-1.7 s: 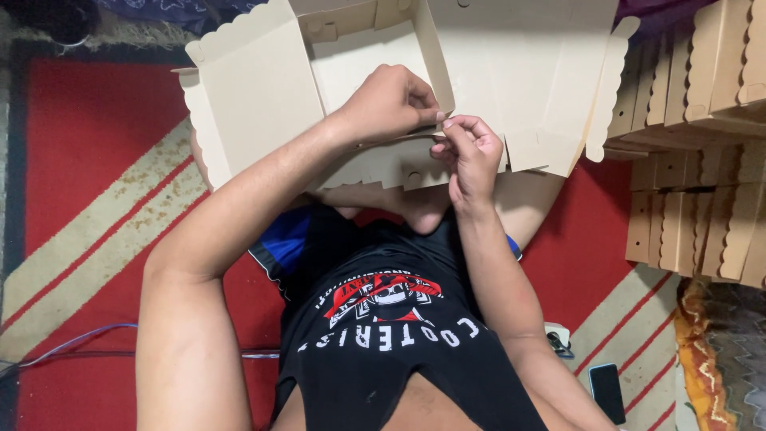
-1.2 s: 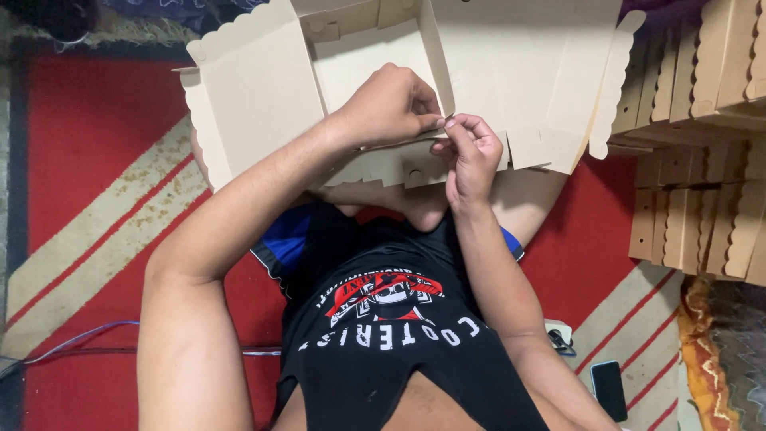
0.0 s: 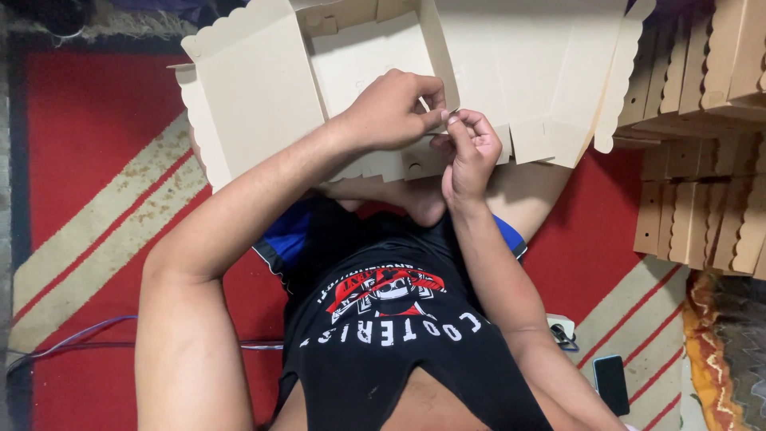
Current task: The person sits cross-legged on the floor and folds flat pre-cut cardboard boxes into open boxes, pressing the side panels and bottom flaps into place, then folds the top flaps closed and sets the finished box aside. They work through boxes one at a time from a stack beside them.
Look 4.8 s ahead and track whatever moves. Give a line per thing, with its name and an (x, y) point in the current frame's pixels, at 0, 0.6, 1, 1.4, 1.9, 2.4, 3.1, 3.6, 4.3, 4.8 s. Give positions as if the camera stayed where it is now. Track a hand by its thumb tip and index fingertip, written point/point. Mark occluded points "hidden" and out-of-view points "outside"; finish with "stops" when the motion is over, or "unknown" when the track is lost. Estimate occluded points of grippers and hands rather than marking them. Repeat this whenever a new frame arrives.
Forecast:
brown cardboard box with scalloped lid: (329, 72) (326, 75) (322, 78) (323, 80) (329, 83) (408, 72) (393, 73) (400, 88) (404, 92) (414, 94)
left hand: (439, 116)/(435, 119) (445, 108)/(440, 116) (424, 112)/(426, 121) (418, 116)/(425, 131) (402, 130)/(395, 123) (317, 192)/(304, 165) (325, 174)/(323, 169) (345, 188)/(333, 178) (354, 191)/(319, 175) (377, 197)/(350, 183)
right hand: (455, 121)/(457, 115) (455, 125)/(472, 103) (444, 134)/(462, 104) (443, 127)/(444, 112) (447, 133)/(442, 127) (526, 110)/(534, 84) (404, 136)/(394, 123) (397, 157)/(414, 166) (386, 165)/(389, 174) (452, 123)/(447, 152)

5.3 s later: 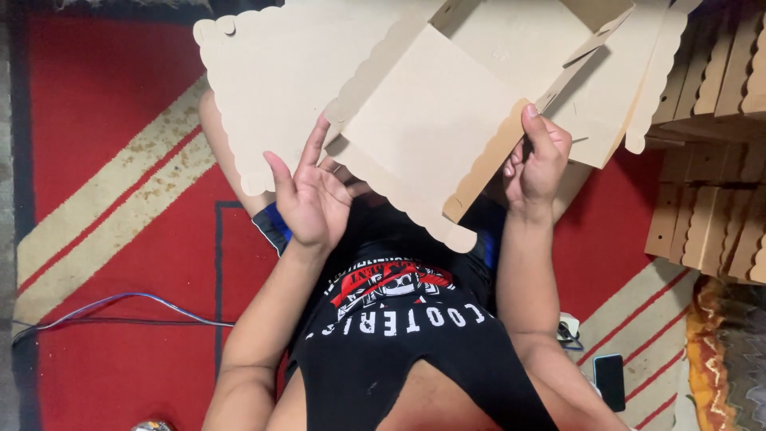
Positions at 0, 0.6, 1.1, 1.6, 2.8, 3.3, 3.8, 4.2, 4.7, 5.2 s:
brown cardboard box with scalloped lid: (461, 90) (459, 114) (452, 107) (399, 79) (382, 72) (377, 73) stops
left hand: (273, 153)/(323, 108) (344, 128)/(360, 129) (381, 130)/(385, 156) (334, 94)/(352, 117) (439, 170)/(438, 170) (434, 168)/(436, 168) (432, 173)/(434, 170) (433, 171)/(429, 168) (432, 170)/(432, 169) (431, 170)/(434, 161)
right hand: (535, 106)/(517, 137) (535, 110)/(519, 143) (520, 112)/(504, 147) (489, 142)/(474, 145) (462, 143)/(461, 153) (445, 154)/(443, 160) (444, 155)/(442, 163) (440, 156)/(439, 165) (448, 155)/(447, 160) (444, 161)/(442, 166)

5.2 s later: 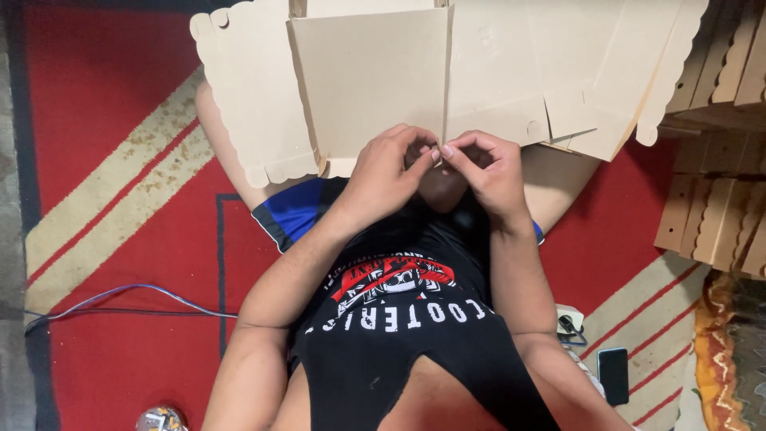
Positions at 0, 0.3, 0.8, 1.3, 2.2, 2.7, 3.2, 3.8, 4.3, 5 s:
brown cardboard box with scalloped lid: (373, 62) (371, 64) (374, 64) (375, 72) (426, 70) (456, 69) (406, 102) (362, 131) stops
left hand: (431, 157)/(434, 148) (435, 152)/(438, 148) (438, 152)/(446, 138) (453, 152)/(455, 142) unknown
right hand: (445, 148)/(443, 152) (450, 147)/(448, 150) (439, 157)/(452, 149) (471, 170)/(469, 161) (485, 170)/(535, 96) (530, 123)/(588, 58) (477, 86)/(522, 32) (436, 87)/(463, 36) (455, 76)/(459, 47) (462, 46)/(456, 47)

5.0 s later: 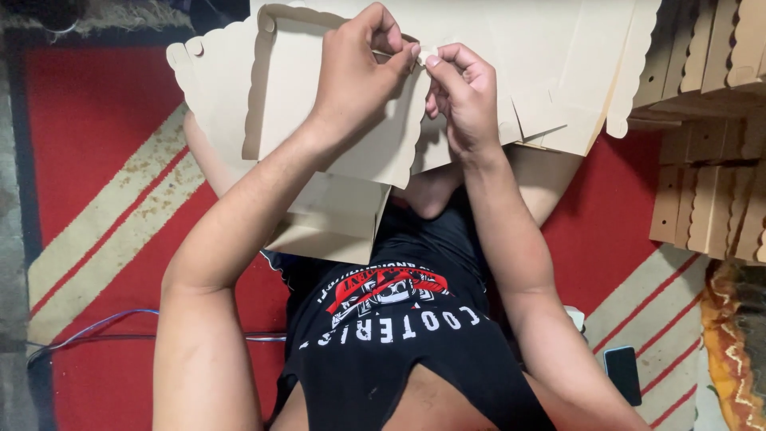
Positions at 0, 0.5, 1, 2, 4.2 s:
brown cardboard box with scalloped lid: (339, 146) (341, 147) (341, 148) (334, 153) (366, 68)
left hand: (410, 52)/(394, 54) (414, 53)/(399, 53) (418, 62)/(400, 49) (350, 62)/(342, 61) (266, 11)/(268, 10)
right hand: (433, 62)/(428, 63) (433, 62)/(431, 62) (433, 63)/(429, 65) (412, 77)/(421, 39) (471, 43)/outside

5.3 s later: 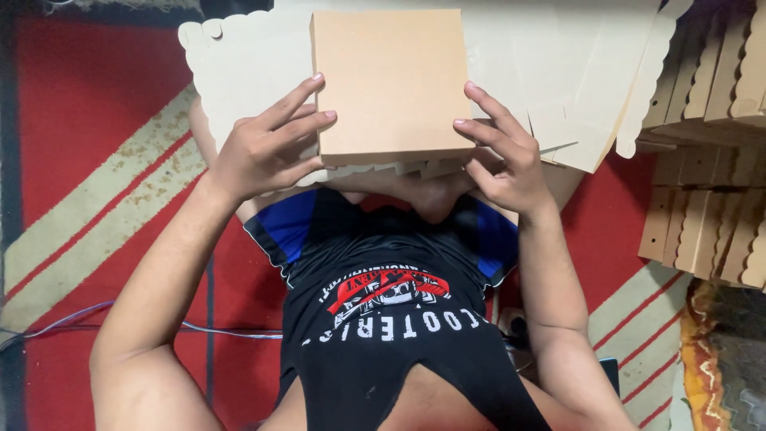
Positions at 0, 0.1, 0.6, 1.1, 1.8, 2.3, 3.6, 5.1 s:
brown cardboard box with scalloped lid: (390, 86) (390, 81) (396, 67) (404, 39) outside outside outside outside
left hand: (323, 161)/(333, 120) (320, 148)/(323, 112) (338, 157)/(340, 119) (380, 59)/outside outside outside outside (435, 15)/outside
right hand: (472, 161)/(455, 126) (466, 161)/(451, 127) (460, 152)/(446, 127) (445, 60)/outside outside outside outside outside

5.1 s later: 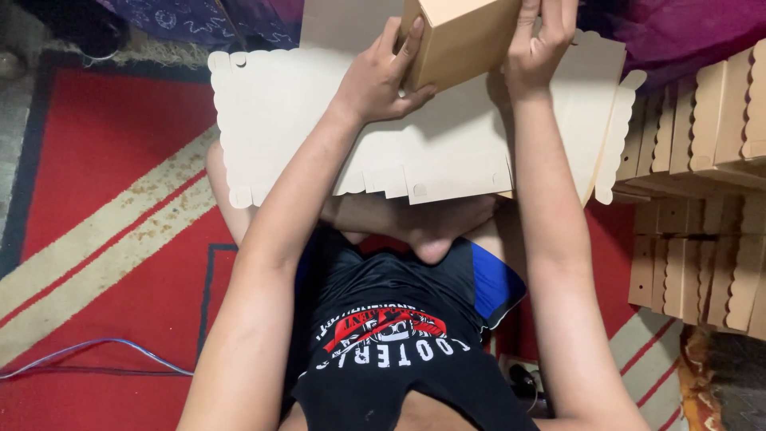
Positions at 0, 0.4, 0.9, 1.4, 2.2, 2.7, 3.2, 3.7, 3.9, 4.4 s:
brown cardboard box with scalloped lid: (464, 36) (458, 38) (440, 28) (441, 33) (446, 52) (450, 51) (451, 55) (485, 62) (478, 65) (497, 78)
left hand: (435, 82)/(424, 22) (427, 78)/(417, 30) (406, 54)/(395, 12) (376, 21)/outside (424, 94)/(419, 27) (419, 90)/(415, 26) (420, 92)/(416, 29) (430, 91)/(429, 54) (425, 85)/(432, 60) (427, 101)/(447, 75)
right hand: outside (524, 14)/outside (502, 42)/(525, 8) (510, 35)/(504, 15) (465, 68)/(466, 46) (519, 38)/(529, 1) unknown

